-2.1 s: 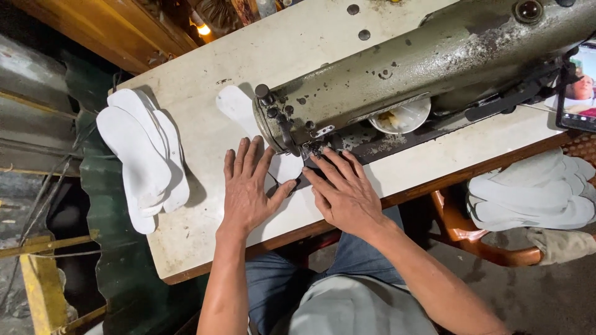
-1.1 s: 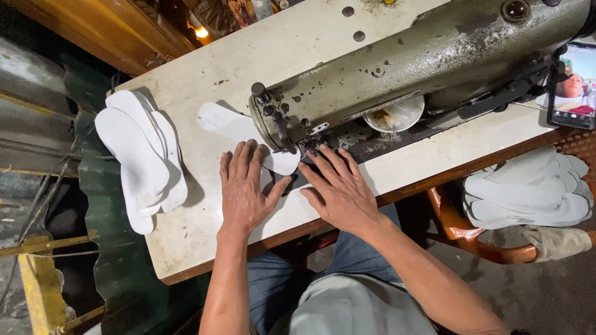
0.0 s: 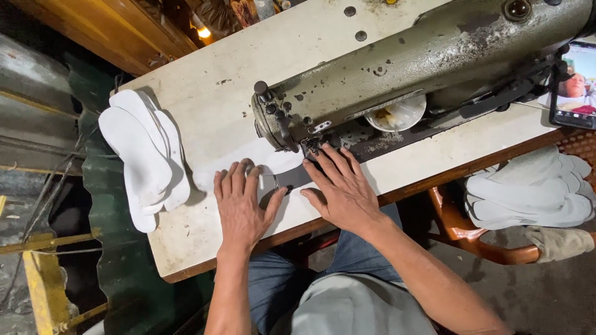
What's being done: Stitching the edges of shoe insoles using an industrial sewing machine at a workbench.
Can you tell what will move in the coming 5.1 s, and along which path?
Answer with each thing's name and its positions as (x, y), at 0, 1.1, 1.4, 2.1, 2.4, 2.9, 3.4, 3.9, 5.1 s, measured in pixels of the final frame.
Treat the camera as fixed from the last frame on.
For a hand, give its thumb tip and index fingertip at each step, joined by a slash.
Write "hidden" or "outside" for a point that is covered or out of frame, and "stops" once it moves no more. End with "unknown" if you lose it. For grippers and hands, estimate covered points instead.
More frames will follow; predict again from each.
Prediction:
white shoe insole: (245, 165) (303, 195) (305, 193) (303, 184) (301, 179) (297, 171) (294, 166) (291, 161) (301, 161)
left hand: (285, 188)/(260, 166) (335, 248)/(325, 224) (336, 240)/(328, 218) (330, 231)/(321, 211) (325, 228)/(317, 210) (318, 224)/(315, 205) (317, 216)/(310, 195) (315, 209)/(303, 181) (310, 197)/(286, 161)
right hand: (302, 191)/(303, 164) (317, 182)/(314, 164) (319, 181)/(315, 165) (320, 181)/(316, 166) (320, 181)/(315, 167) (319, 182)/(315, 168) (318, 182)/(314, 167) (315, 182)/(312, 170) (316, 189)/(314, 164)

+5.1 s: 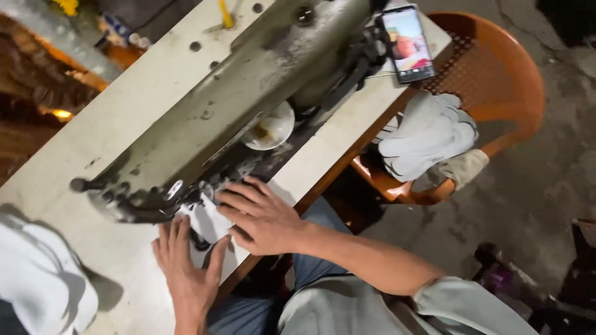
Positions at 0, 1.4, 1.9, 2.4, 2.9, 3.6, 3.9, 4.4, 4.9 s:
white shoe insole: (200, 212) (173, 178) (166, 179) (156, 193) (147, 245) (181, 242) (198, 244) (205, 246) (204, 246)
pale grey shoe insole: hidden hidden hidden (414, 150) (408, 150) (420, 149) (391, 181) (269, 218) (265, 226)
left hand: (226, 243)/(186, 219) (210, 228)/(180, 209) (207, 224)/(174, 217) (208, 232)/(170, 220) (220, 245)/(187, 234) (209, 262)/(184, 258) (240, 274)/(213, 267) (253, 284)/(231, 270) (251, 287)/(225, 268)
right hand: (227, 233)/(216, 208) (278, 249)/(270, 230) (384, 180)/(387, 155) (414, 161)/(409, 143) (413, 154)/(407, 138) (404, 163)/(408, 139) (377, 198)/(390, 173) (272, 237)/(268, 202) (267, 215)/(253, 199)

